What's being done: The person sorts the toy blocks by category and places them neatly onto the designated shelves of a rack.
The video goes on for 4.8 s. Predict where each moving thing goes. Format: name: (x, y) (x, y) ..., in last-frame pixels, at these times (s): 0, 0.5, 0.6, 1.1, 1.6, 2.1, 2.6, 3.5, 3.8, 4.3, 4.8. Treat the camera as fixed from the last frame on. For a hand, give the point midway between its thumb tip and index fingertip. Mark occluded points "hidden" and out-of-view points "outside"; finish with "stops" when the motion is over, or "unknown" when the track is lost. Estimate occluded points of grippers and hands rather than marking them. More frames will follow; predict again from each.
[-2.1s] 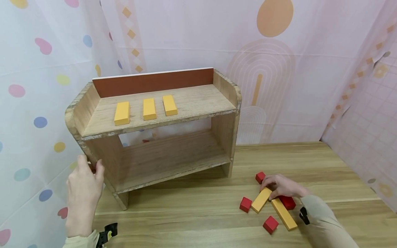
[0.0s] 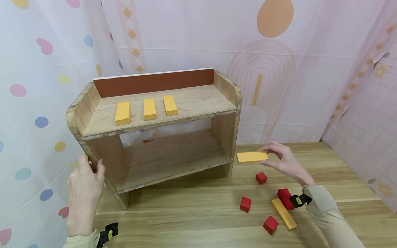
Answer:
yellow rectangular block: (252, 156) (247, 139) (246, 136) (238, 121) (229, 109) (215, 109) (209, 112) (199, 107) (198, 107) (192, 105) (188, 102)
right hand: (250, 157) (245, 141) (244, 139) (237, 125) (228, 114) (215, 111) (211, 114) (197, 116) (194, 118) (185, 118) (181, 117)

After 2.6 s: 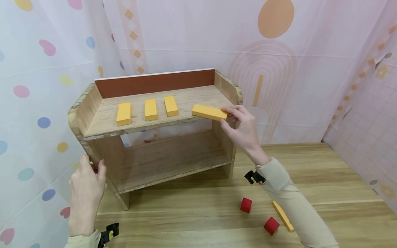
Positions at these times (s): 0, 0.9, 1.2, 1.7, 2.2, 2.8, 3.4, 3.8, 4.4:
yellow rectangular block: (210, 113) (200, 108) (199, 107) (192, 105) (189, 103) stops
right hand: (212, 115) (198, 116) (195, 118) (186, 118) (182, 118) (183, 118) (200, 125) (219, 138) (241, 160)

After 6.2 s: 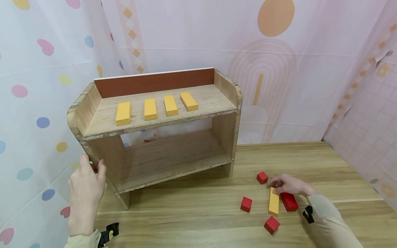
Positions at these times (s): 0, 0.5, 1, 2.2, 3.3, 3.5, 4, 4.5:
yellow rectangular block: (274, 201) (274, 202) (270, 197) (263, 172) (254, 136) (252, 131) (242, 119) (231, 109)
right hand: (259, 189) (264, 194) (263, 193) (260, 171) (252, 139) (251, 133) (241, 122) (230, 113)

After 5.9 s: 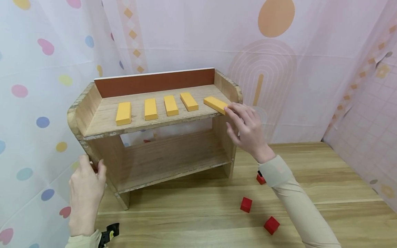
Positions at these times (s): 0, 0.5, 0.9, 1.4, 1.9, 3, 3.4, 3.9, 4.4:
yellow rectangular block: (218, 105) (211, 102) (209, 100) stops
red cube: (246, 205) (246, 205) (246, 205) (246, 205) (246, 205) (246, 205) (247, 204) (242, 202) (232, 191)
right hand: (217, 115) (206, 113) (201, 111) (203, 112) (215, 131) (233, 201) (237, 205) (233, 201) (223, 189)

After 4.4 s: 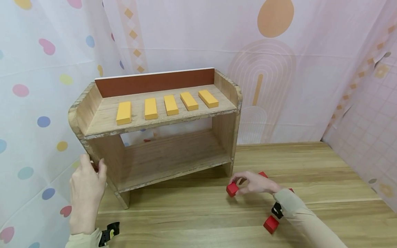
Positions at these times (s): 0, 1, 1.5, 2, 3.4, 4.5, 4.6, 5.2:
red cube: (232, 189) (190, 168) (174, 168) (168, 170) (146, 170) stops
right hand: (223, 188) (181, 168) (166, 167) (161, 169) (142, 179) (183, 176) (188, 175) (221, 169)

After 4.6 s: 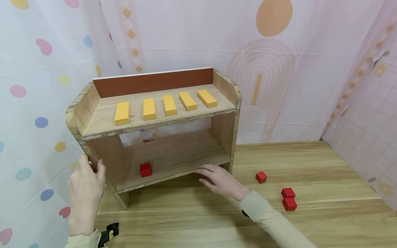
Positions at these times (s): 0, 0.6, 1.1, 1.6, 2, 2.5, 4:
red cube: (261, 177) (261, 177) (261, 177) (261, 177) (261, 177) (258, 174) (227, 164)
right hand: (187, 175) (220, 169) (242, 170) (250, 176) (251, 176) (249, 173) (218, 165)

